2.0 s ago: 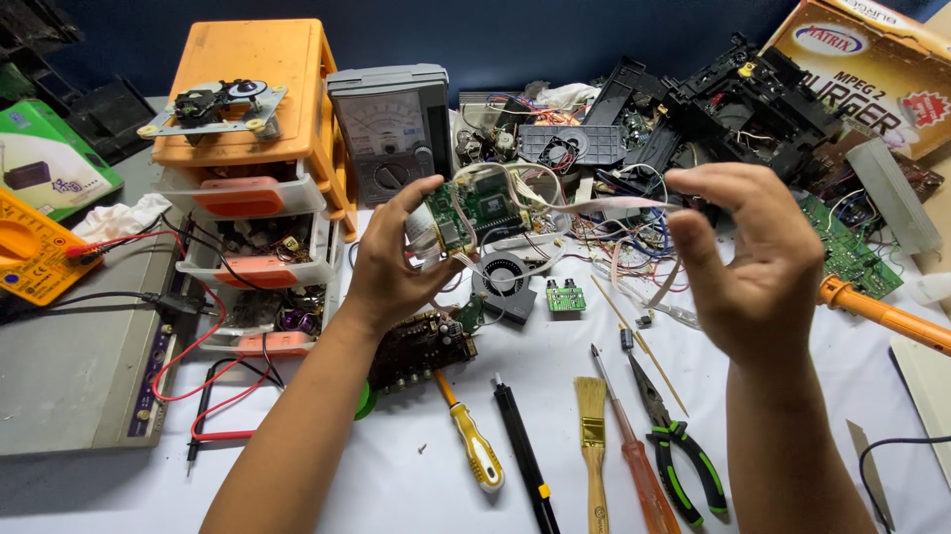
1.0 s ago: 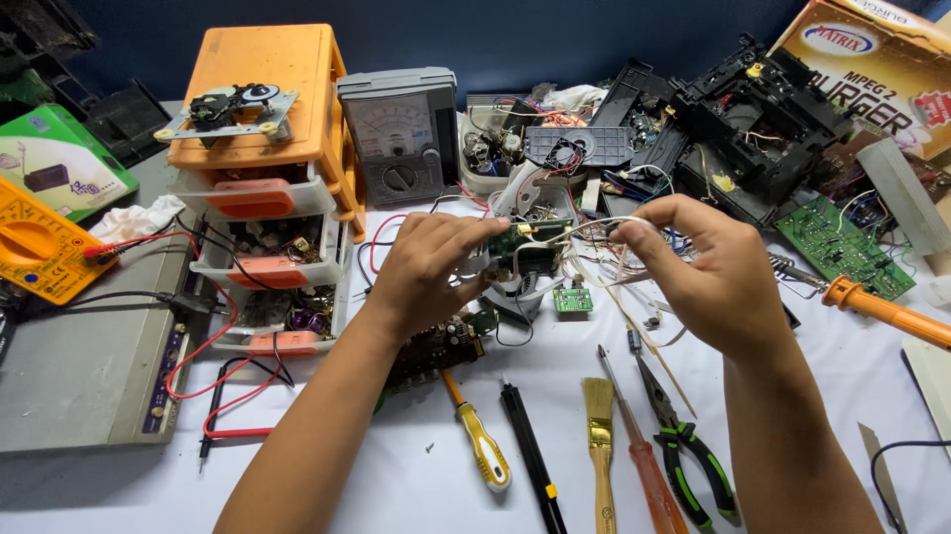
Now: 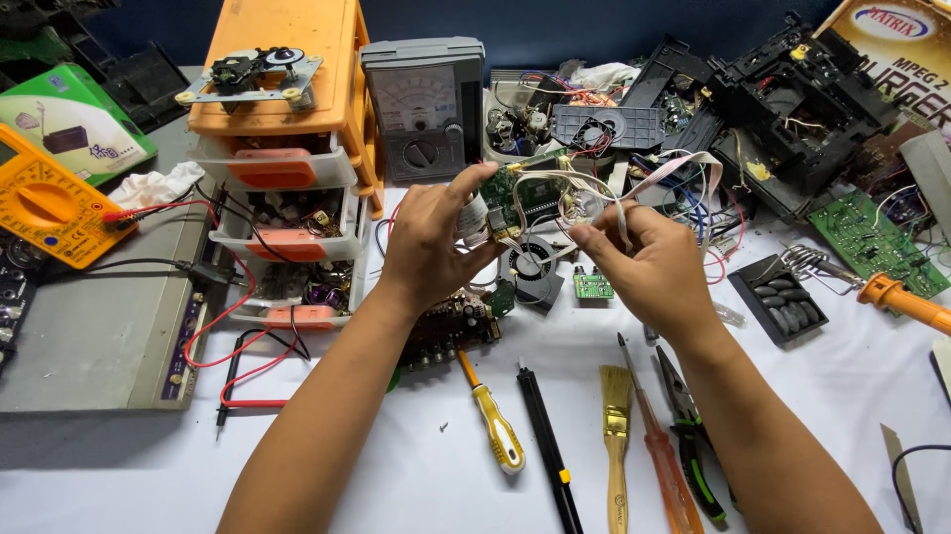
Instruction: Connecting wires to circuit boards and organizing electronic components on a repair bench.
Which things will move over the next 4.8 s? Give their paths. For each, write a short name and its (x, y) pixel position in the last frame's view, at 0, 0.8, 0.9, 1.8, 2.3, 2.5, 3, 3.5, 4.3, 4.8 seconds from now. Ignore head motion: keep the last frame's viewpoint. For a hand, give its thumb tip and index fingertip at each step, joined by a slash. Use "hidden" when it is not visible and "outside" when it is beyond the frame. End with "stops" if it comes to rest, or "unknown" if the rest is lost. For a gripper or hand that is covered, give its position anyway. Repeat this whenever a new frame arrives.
green circuit board with attached cables: (523, 193) (585, 199) (591, 203) (579, 230) (585, 238) (583, 251) stops
brown circuit board with yellow connectors: (450, 326) (450, 326) (450, 326) (458, 332) (453, 312) (473, 260) (508, 234) (513, 246) stops
white wires with plug connectors: (597, 196) (648, 188) (654, 191) (653, 224) (658, 229) (650, 230) (644, 224) (599, 190) (607, 178) (617, 177)
left hand: (499, 241)/(489, 167) (503, 216)/(489, 142) (490, 263)/(483, 214) (487, 337)/(467, 292) (484, 294)/(474, 266) (499, 224)/(492, 215) (506, 186)/(507, 189) (510, 202)/(518, 199) (522, 220)/(534, 200) (509, 216)/(522, 197)
right hand: (579, 230)/(587, 236) (615, 208)/(618, 196) (619, 213)/(624, 202) (615, 252)/(617, 225) (654, 250)/(649, 281) (667, 243)/(676, 280) (659, 208)/(639, 230) (596, 194)/(567, 164) (595, 180)/(585, 166) (620, 170)/(596, 159)

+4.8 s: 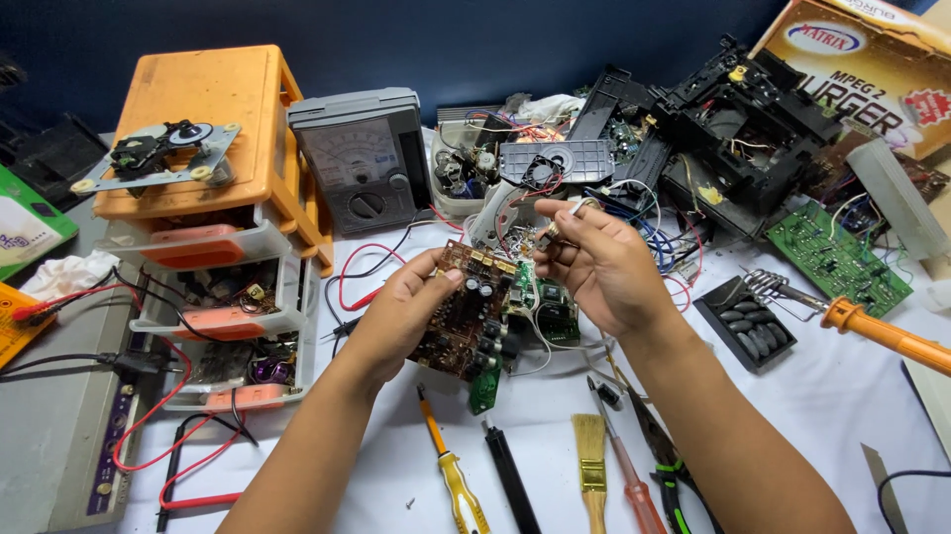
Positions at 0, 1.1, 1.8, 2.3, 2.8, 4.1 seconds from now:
brown circuit board with yellow connectors: (465, 311) (436, 285) (432, 289) stops
white wires with plug connectors: (562, 225) (592, 244) (602, 245) (600, 242) (596, 235) (546, 273)
left hand: (455, 274)/(468, 251) (413, 245)/(419, 232) (411, 245)/(418, 232) (420, 249)/(426, 233) (418, 247)/(425, 229) (418, 249)/(424, 237)
right hand: (563, 219)/(540, 207) (619, 239)/(605, 257) (647, 259)/(618, 229) (634, 257)/(615, 220) (625, 222)/(610, 208) (562, 268)/(560, 261)

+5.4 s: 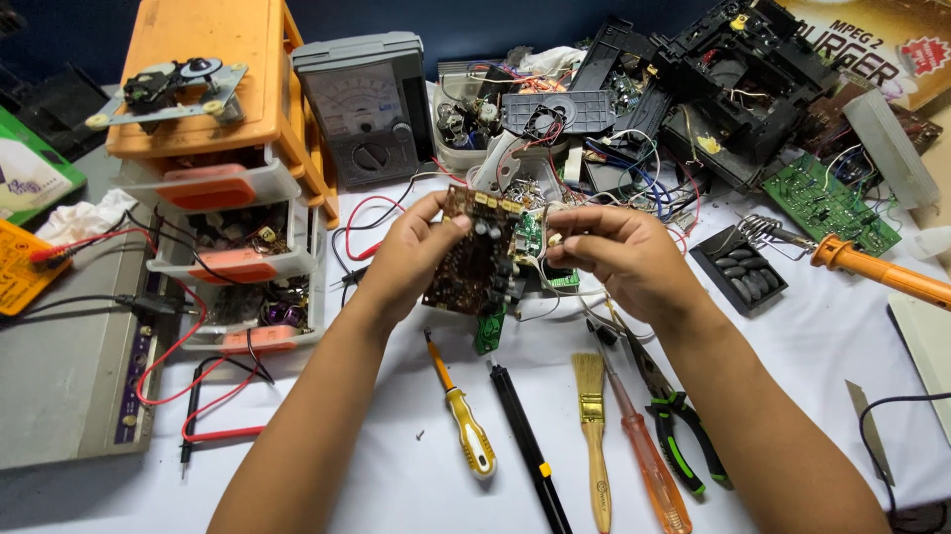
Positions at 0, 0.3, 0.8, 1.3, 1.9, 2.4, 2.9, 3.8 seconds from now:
brown circuit board with yellow connectors: (474, 254) (484, 262) (487, 275) (489, 277) (492, 282) (492, 288) (492, 292) (504, 294)
white wires with plug connectors: (547, 260) (558, 261) (564, 253) (562, 255) (590, 247) (587, 246) (580, 249) (579, 254)
left hand: (464, 222)/(470, 202) (476, 234)/(485, 210) (487, 244)/(499, 222) (493, 243)/(506, 222) (490, 257)/(501, 237) (502, 251)/(517, 232) (508, 260)/(523, 241) (507, 272)/(527, 244)
right hand: (569, 246)/(554, 217) (579, 255)/(573, 230) (582, 252)/(587, 230) (573, 262)/(579, 243) (596, 243)/(588, 234) (591, 247)/(583, 243) (582, 254)/(579, 241) (584, 256)/(603, 232)

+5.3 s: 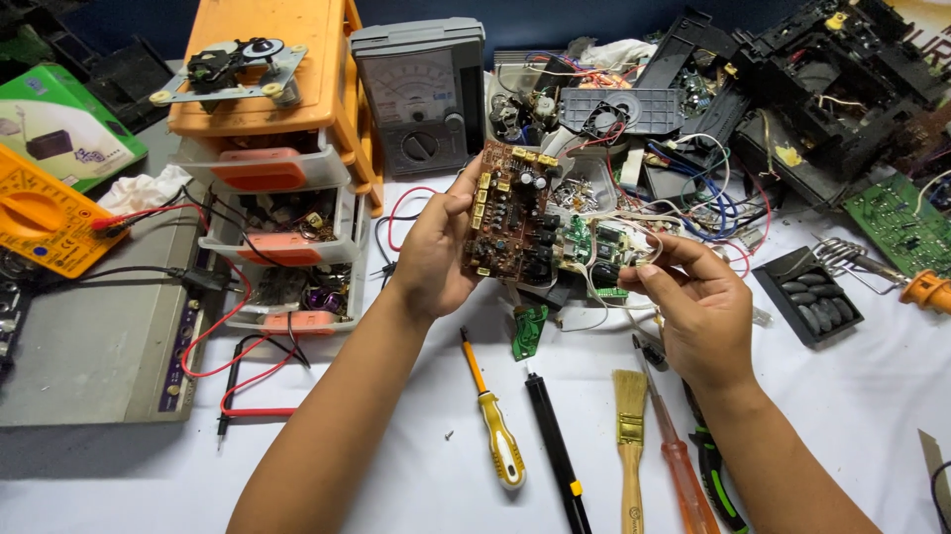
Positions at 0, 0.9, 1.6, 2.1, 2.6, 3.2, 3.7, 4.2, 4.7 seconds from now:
brown circuit board with yellow connectors: (514, 214) (504, 214) (511, 219) (516, 219) (546, 243) (554, 251) (537, 217) (543, 217) (545, 217)
white wires with plug connectors: (624, 264) (617, 264) (617, 265) (622, 266) (623, 267) (613, 259) (565, 229) (553, 233) (554, 237)
left hand: (472, 198)/(498, 144) (487, 212)/(505, 139) (469, 223)/(511, 156) (489, 225)/(524, 156) (529, 259)/(547, 176) (544, 266)/(535, 167) (536, 243)/(510, 142) (539, 246)/(517, 146) (551, 255)/(532, 153)
right hand: (642, 269)/(654, 239) (638, 272)/(650, 247) (639, 270)/(666, 224) (648, 269)/(675, 234) (640, 269)/(644, 251) (625, 260)/(615, 255) (571, 228)/(568, 225) (561, 232)/(556, 234) (562, 235)/(559, 239)

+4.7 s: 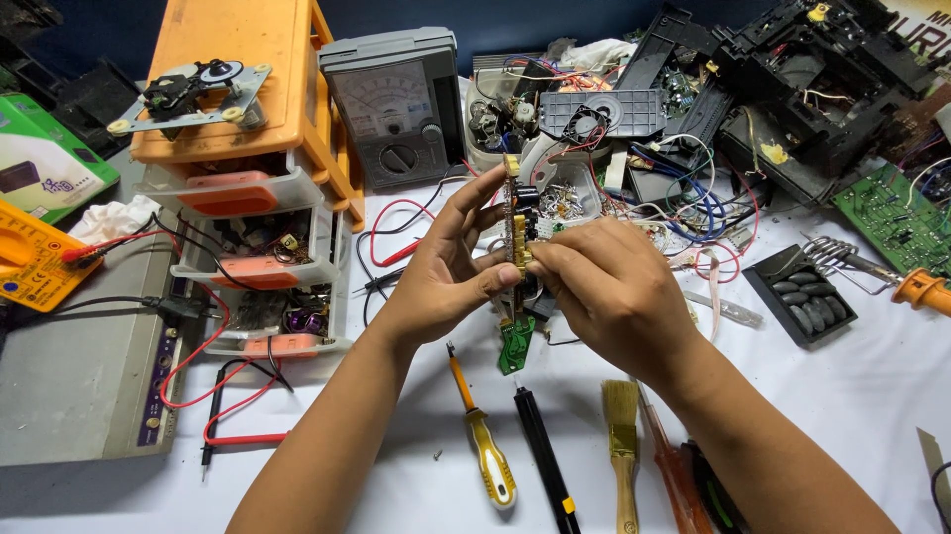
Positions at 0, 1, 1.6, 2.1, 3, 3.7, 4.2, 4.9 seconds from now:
brown circuit board with yellow connectors: (519, 234) (520, 224) (523, 231) (520, 230) (487, 212) (487, 219) (482, 219) (470, 221)
white wires with plug connectors: (528, 257) (530, 267) (530, 271) (527, 269) (554, 251) (547, 257) (547, 275) (507, 253)
left hand: (527, 274)/(503, 168) (516, 289)/(490, 167) (523, 290)/(497, 174) (522, 286)/(497, 177) (483, 239)/(451, 153) (485, 238)/(451, 158) (470, 236)/(455, 162) (437, 208)/(466, 164)
right hand: (536, 255)/(532, 259) (541, 267)/(536, 268) (537, 265)/(532, 273) (536, 266)/(531, 271) (681, 209)/(690, 182) (542, 366)/(546, 339) (582, 318)/(562, 306) (542, 277)/(533, 259)

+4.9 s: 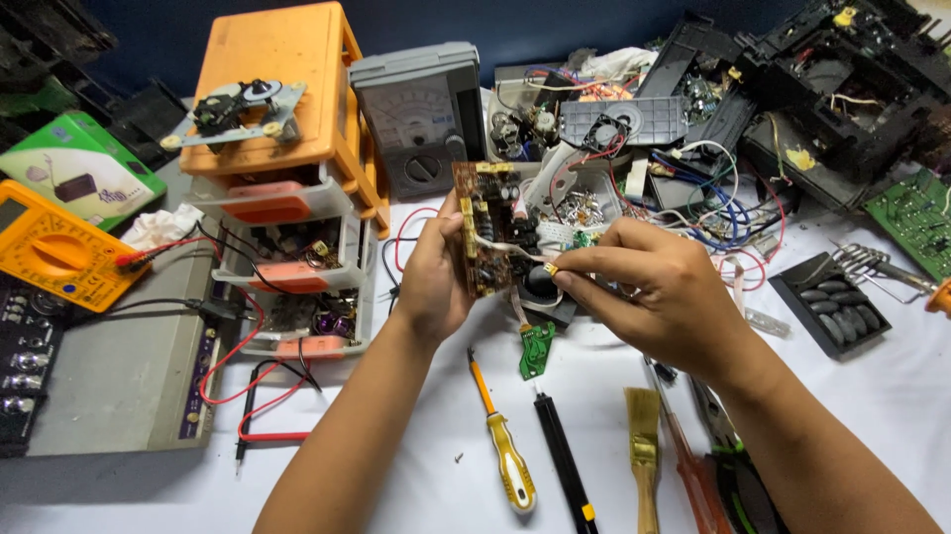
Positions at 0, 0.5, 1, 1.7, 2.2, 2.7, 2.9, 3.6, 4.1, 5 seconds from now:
brown circuit board with yellow connectors: (492, 227) (502, 231) (515, 245) (520, 248) (526, 258) (527, 256) (529, 260) (533, 264) (533, 265) (538, 270)
white wires with plug connectors: (528, 257) (528, 272) (546, 285) (551, 292) (556, 301) (556, 302) (554, 303) (585, 286) stops
left hand: (461, 214)/(488, 172) (465, 218)/(510, 180) (476, 230)/(521, 177) (479, 251)/(526, 193) (482, 259)/(539, 205) (485, 254)/(544, 202) (486, 261)/(547, 204) (491, 272)/(552, 207) stops
right hand: (562, 280)/(553, 263) (575, 264)/(567, 257) (582, 250)/(567, 242) (595, 231)/(585, 220) (590, 232)/(582, 222) (592, 231)/(584, 228) (594, 231)/(586, 227) (595, 232)/(588, 229) stops

